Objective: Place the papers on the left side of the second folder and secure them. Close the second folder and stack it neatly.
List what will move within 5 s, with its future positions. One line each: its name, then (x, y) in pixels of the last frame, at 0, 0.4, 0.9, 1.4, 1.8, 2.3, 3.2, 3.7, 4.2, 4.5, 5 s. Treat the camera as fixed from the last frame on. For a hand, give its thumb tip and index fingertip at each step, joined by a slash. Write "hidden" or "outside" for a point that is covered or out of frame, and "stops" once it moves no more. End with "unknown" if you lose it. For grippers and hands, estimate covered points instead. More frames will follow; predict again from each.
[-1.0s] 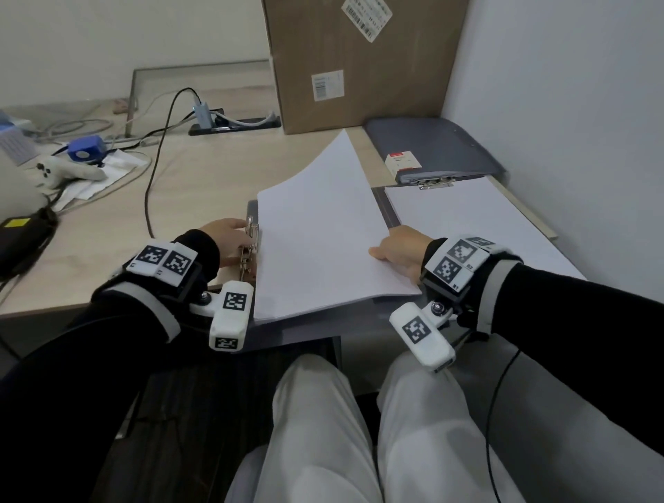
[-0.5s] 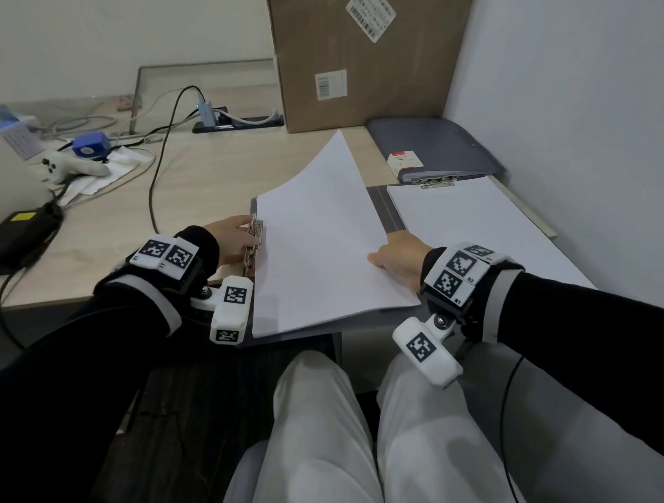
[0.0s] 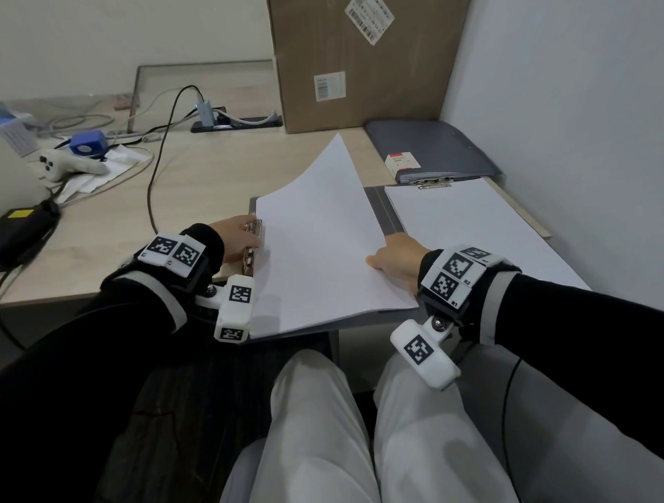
stack of white papers: (319, 249) (323, 250) (328, 257) (320, 261) (320, 261) (318, 265) (319, 263) (317, 264) (326, 259) (326, 259) (354, 215)
left hand: (258, 247)/(265, 227) (288, 246)/(274, 221) (288, 250)/(277, 227) (289, 253)/(278, 228) (276, 229)/(257, 206) (259, 240)/(255, 230) (271, 272)/(254, 226) (274, 254)/(258, 236) (255, 256)/(251, 262) (254, 280)/(245, 289) (326, 176)/(324, 158)
right hand: (384, 273)/(384, 275) (383, 266)/(380, 270) (365, 263)/(409, 262) (312, 266)/(324, 216) (312, 268)/(324, 218) (312, 267)/(325, 217) (312, 269)/(324, 217) (312, 257)/(323, 217) (370, 256)/(380, 219) (380, 267)/(399, 232) (482, 229)/(487, 213)

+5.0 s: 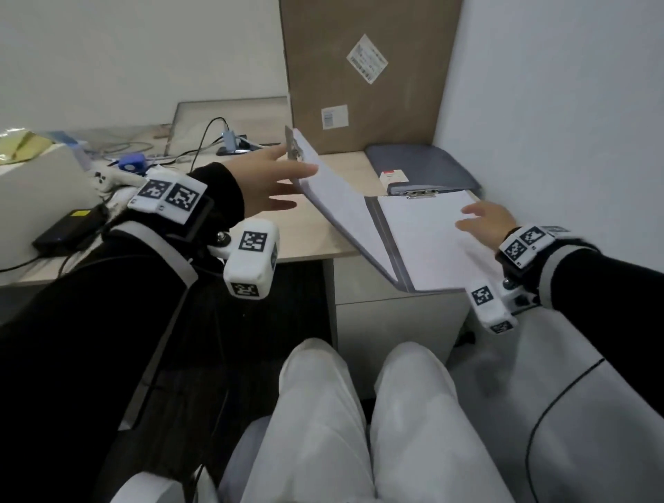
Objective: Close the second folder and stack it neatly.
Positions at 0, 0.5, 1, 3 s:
grey folder with metal clips: (392, 241) (433, 230) (441, 225) (422, 161)
left hand: (316, 170)/(316, 160) (470, 173)/(438, 119) (513, 273)/(503, 244) (383, 167)/(378, 178)
right hand: (452, 225)/(458, 214) (507, 249)/(521, 265) (516, 224)/(489, 239) (447, 163)/(448, 167)

